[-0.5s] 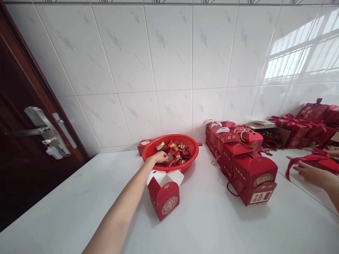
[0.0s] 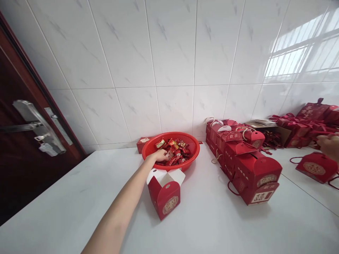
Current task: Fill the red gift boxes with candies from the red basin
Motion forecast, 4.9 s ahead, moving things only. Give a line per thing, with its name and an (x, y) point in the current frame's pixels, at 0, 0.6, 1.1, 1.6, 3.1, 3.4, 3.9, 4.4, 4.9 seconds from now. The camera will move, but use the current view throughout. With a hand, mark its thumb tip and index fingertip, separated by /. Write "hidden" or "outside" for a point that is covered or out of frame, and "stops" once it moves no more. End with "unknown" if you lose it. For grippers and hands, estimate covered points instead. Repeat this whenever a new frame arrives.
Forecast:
left hand: (167, 162)/(165, 159) (168, 160)/(168, 157) (172, 156)/(170, 156) (176, 163)/(174, 158) (169, 146)/(169, 142) (166, 144)/(164, 136) (169, 148)/(171, 150) (163, 172)/(162, 165) (163, 173)/(164, 167)

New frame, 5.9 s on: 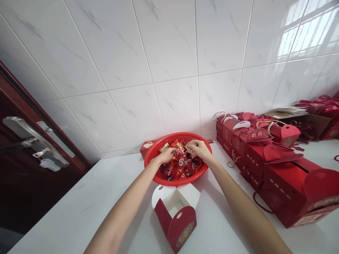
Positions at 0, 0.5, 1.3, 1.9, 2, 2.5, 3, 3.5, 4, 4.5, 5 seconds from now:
handful of wrapped candies: (191, 149) (192, 149) (192, 148) (191, 149) (191, 149) (191, 149) (192, 148) (192, 147) (192, 146) (193, 145) (196, 142)
left hand: (172, 155)/(178, 156) (176, 154)/(180, 155) (178, 158)/(182, 157) (178, 166)/(177, 165) (178, 165)/(180, 163) (182, 178)/(180, 172) (182, 159)/(179, 157) (185, 154)/(183, 150) (180, 158)/(186, 156) (192, 170)/(197, 163) (184, 147)/(189, 141)
right hand: (188, 146)/(187, 147) (189, 146)/(187, 146) (188, 145)/(188, 147) (189, 145)/(187, 147) (189, 145)/(188, 147) (189, 145)/(187, 147) (190, 142)/(188, 144) (189, 142)/(189, 143) (190, 140)/(189, 142) (192, 139)/(191, 141) (194, 137)/(194, 138)

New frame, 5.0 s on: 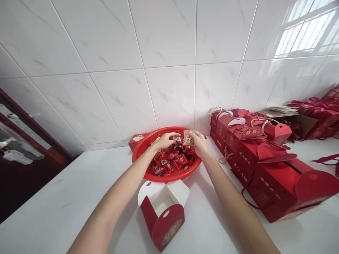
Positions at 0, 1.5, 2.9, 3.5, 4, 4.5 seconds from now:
handful of wrapped candies: (189, 138) (192, 137) (186, 143) (174, 171) (175, 177) (176, 178)
left hand: (176, 143)/(182, 137) (176, 152)/(183, 149) (164, 143)/(161, 132) (145, 173)/(154, 158) (149, 172)/(157, 158) (155, 195)/(148, 199)
right hand: (187, 132)/(187, 133) (193, 129)/(193, 129) (182, 130)/(182, 136) (162, 161)/(170, 168) (161, 167)/(172, 174) (160, 170)/(174, 176)

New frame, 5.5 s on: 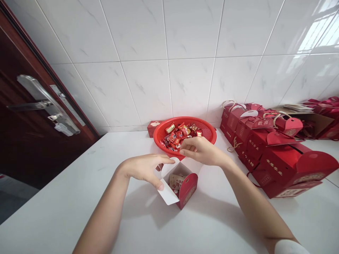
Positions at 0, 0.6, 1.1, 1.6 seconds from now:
left hand: (164, 189)/(178, 163) (172, 186)/(181, 156) (176, 172)/(184, 149) (182, 178)/(177, 176)
right hand: (181, 151)/(183, 156) (191, 175)/(204, 169) (188, 188)/(193, 177) (190, 177)/(194, 169)

